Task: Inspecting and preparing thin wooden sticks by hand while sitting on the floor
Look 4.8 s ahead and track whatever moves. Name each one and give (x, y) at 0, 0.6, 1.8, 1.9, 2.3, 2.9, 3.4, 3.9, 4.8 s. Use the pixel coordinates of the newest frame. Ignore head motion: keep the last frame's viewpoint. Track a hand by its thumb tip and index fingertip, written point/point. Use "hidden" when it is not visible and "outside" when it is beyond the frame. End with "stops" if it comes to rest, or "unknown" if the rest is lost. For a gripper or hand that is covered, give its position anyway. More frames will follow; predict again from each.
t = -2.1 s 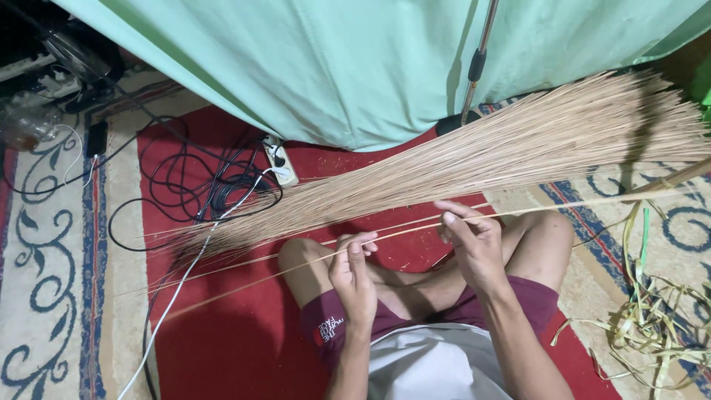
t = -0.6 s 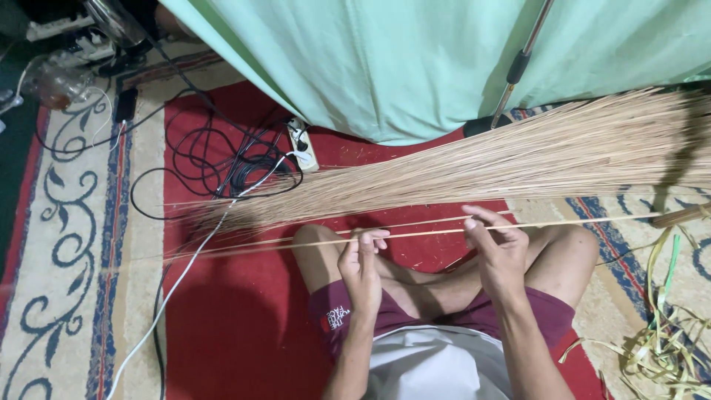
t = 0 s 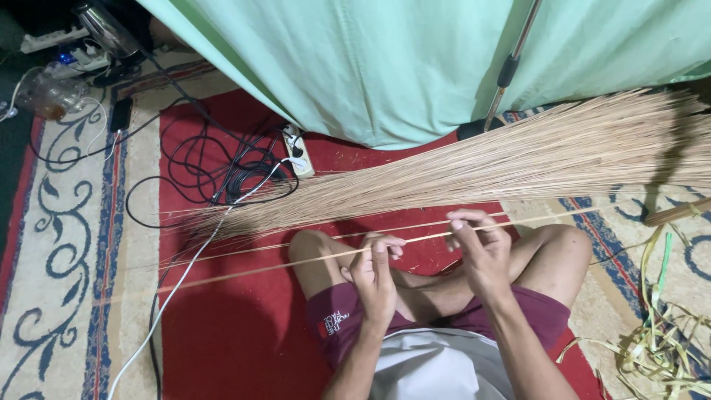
thin wooden stick: (328, 256) (327, 256) (313, 251) (314, 251) (306, 252) (297, 259) (292, 257) (276, 265) (292, 244)
left hand: (373, 239)/(396, 241) (386, 240)/(401, 242) (390, 239)/(411, 242) (377, 237)/(397, 238) (374, 237)/(395, 240) (372, 238)/(391, 237) (370, 241)/(388, 242) (375, 240)/(393, 243) (363, 236)/(381, 236)
right hand: (463, 220)/(457, 212) (466, 222)/(455, 238) (450, 235)/(442, 229) (463, 231)/(449, 227) (479, 223)/(470, 209) (492, 224)/(475, 232) (531, 228)/(480, 245) (469, 231)/(468, 223) (478, 240)/(484, 207)

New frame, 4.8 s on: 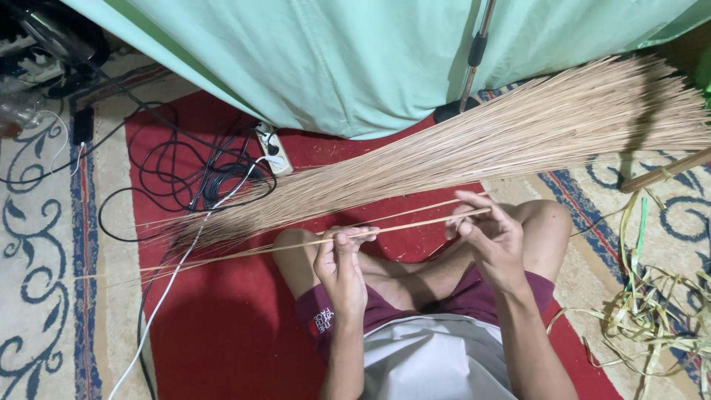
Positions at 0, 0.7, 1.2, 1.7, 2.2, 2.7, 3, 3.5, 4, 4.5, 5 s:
thin wooden stick: (267, 250) (255, 250) (244, 249) (245, 262) (248, 262) (249, 265) (242, 262) (223, 259) (231, 246) (261, 242) (315, 248)
left hand: (339, 234)/(358, 233) (369, 230)/(386, 229) (352, 233)/(369, 230) (360, 238)/(376, 235) (365, 235)/(382, 234) (364, 235)/(382, 232) (362, 238)/(380, 236) (364, 240)/(385, 230) (313, 233)/(313, 225) (305, 238)/(312, 229) (370, 238)/(376, 234)
right hand: (456, 227)/(459, 193) (461, 214)/(436, 241) (441, 233)/(436, 220) (453, 221)/(441, 240) (452, 217)/(438, 220) (420, 233)/(412, 245) (444, 225)/(440, 219) (442, 225)/(430, 235) (452, 212)/(446, 230) (517, 200)/(511, 217) (437, 224)/(425, 228)

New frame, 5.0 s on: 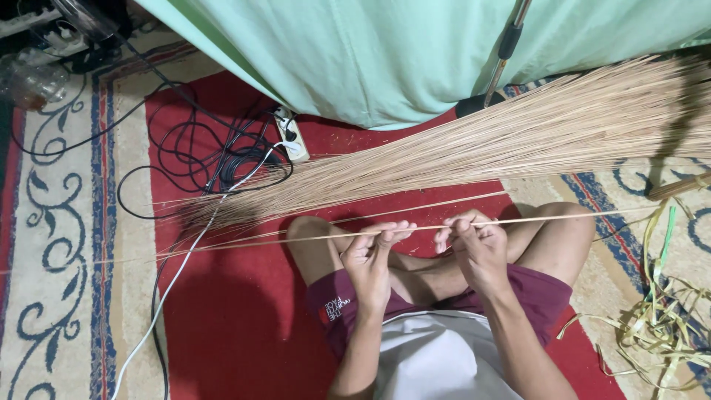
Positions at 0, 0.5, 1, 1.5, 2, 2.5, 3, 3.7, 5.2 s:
thin wooden stick: (333, 236) (335, 217) (349, 206) (384, 205) (365, 190) (342, 197) (335, 218) stops
left hand: (391, 229)/(396, 225) (387, 227)/(382, 222) (376, 213)/(394, 223) (368, 204)/(377, 201) (281, 202)/(291, 205) (294, 196)/(297, 201) (350, 205)/(351, 202) (366, 221)/(369, 212) (382, 215)/(374, 207)
right hand: (459, 219)/(446, 222) (480, 203)/(466, 207) (477, 199)/(465, 203) (476, 197)/(469, 199) (521, 156)/(528, 159) (509, 184)/(522, 180) (491, 194)/(510, 187) (481, 199)/(483, 195) (476, 193)/(479, 189)

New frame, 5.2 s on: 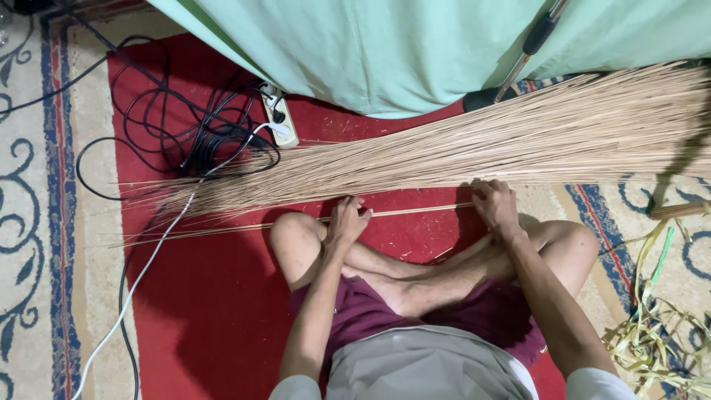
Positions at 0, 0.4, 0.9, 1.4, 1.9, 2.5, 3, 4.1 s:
thin wooden stick: hidden (384, 189) (386, 194) (387, 198) (403, 200) (458, 242) (467, 255) (466, 268)
left hand: (371, 213)/(363, 204) (370, 205)/(363, 195) (334, 190)/(341, 183) (288, 220)/(283, 201) (301, 220)/(312, 214) (323, 295)/(320, 281) (315, 332)/(328, 322) (329, 307)/(344, 299)
right hand: (473, 196)/(475, 191) (460, 168)/(457, 175) (489, 163)/(486, 173) (499, 158)/(495, 168) (487, 164)/(478, 171) (417, 237)/(406, 241) (427, 246)/(416, 254) (416, 267)/(399, 278)

